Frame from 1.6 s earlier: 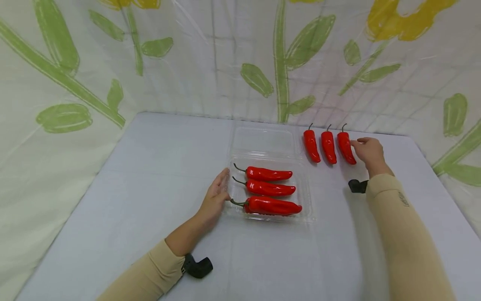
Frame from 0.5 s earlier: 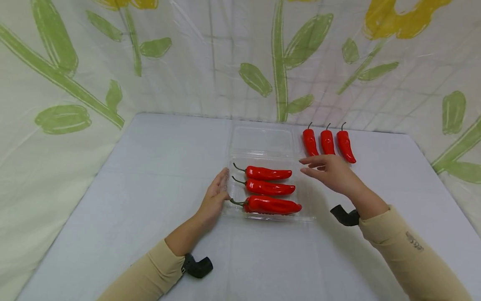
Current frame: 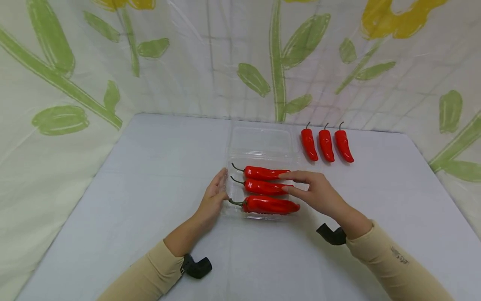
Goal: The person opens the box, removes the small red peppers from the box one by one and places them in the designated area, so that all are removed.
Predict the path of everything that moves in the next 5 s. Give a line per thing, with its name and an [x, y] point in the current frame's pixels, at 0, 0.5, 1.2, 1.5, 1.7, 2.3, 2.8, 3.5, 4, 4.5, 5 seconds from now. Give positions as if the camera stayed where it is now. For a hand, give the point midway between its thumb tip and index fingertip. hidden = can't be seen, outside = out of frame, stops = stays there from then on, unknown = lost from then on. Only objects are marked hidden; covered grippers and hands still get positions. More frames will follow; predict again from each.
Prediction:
red chili pepper: [270, 204] [266, 204] [266, 201] [268, 201] [268, 202] [259, 207] [256, 206] [263, 202] [265, 203] [273, 194] [296, 180]
right hand: [279, 186] [268, 205] [264, 205] [265, 205] [264, 206] [257, 204] [255, 203] [260, 202] [261, 200] [275, 189] [296, 178]

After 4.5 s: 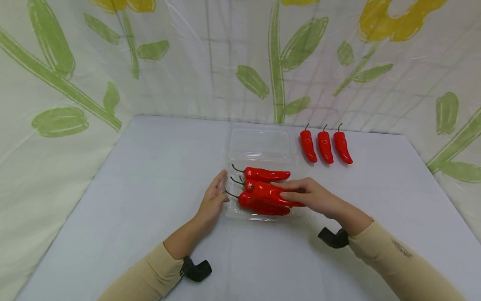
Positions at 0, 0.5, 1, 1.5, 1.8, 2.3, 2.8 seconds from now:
red chili pepper: [273, 195] [296, 181] [315, 173] [334, 166] [342, 161] [357, 146] [362, 135]
right hand: [274, 191] [295, 179] [315, 170] [334, 160] [344, 155] [358, 141] [363, 130]

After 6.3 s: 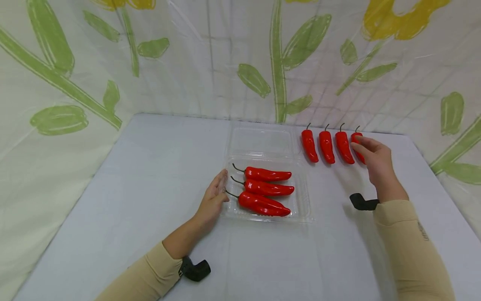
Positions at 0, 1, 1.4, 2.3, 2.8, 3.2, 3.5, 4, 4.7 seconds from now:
right hand: [352, 138] [312, 162] [288, 175] [255, 202] [248, 205] [250, 207] [251, 208] [249, 208] [251, 203]

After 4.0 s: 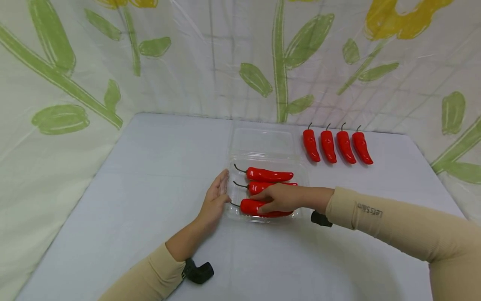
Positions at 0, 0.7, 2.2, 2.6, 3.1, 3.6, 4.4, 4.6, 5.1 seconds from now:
red chili pepper: [263, 208] [264, 206] [289, 208] [305, 200] [332, 184] [329, 188] [323, 194] stops
right hand: [252, 207] [254, 203] [281, 201] [300, 192] [330, 175] [330, 179] [322, 190] stops

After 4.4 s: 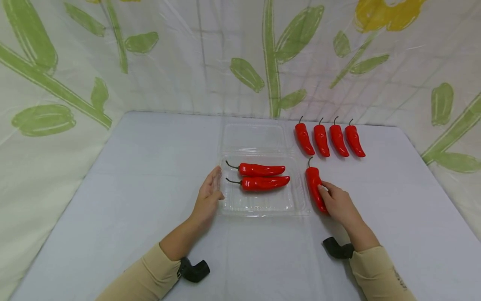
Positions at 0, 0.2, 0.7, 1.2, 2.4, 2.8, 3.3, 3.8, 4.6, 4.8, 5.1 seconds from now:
red chili pepper: [265, 183] [265, 183] [265, 183] [265, 183] [265, 183] [265, 183] [260, 185] [254, 188] [252, 189] [254, 189] [260, 186]
right hand: [316, 185] [317, 184] [316, 186] [324, 182] [280, 169] [263, 181] [259, 186] [248, 191] [245, 188] [246, 189] [253, 186]

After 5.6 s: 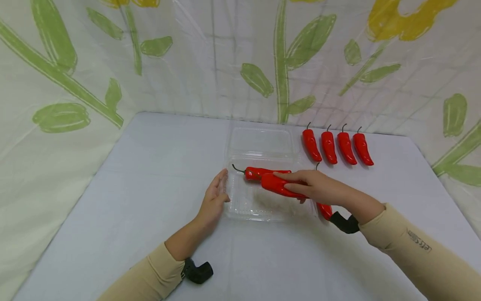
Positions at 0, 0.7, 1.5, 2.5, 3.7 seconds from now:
red chili pepper: [283, 186] [316, 188] [350, 186] [343, 195] [342, 196]
right hand: [278, 184] [317, 184] [351, 181] [344, 193] [344, 192]

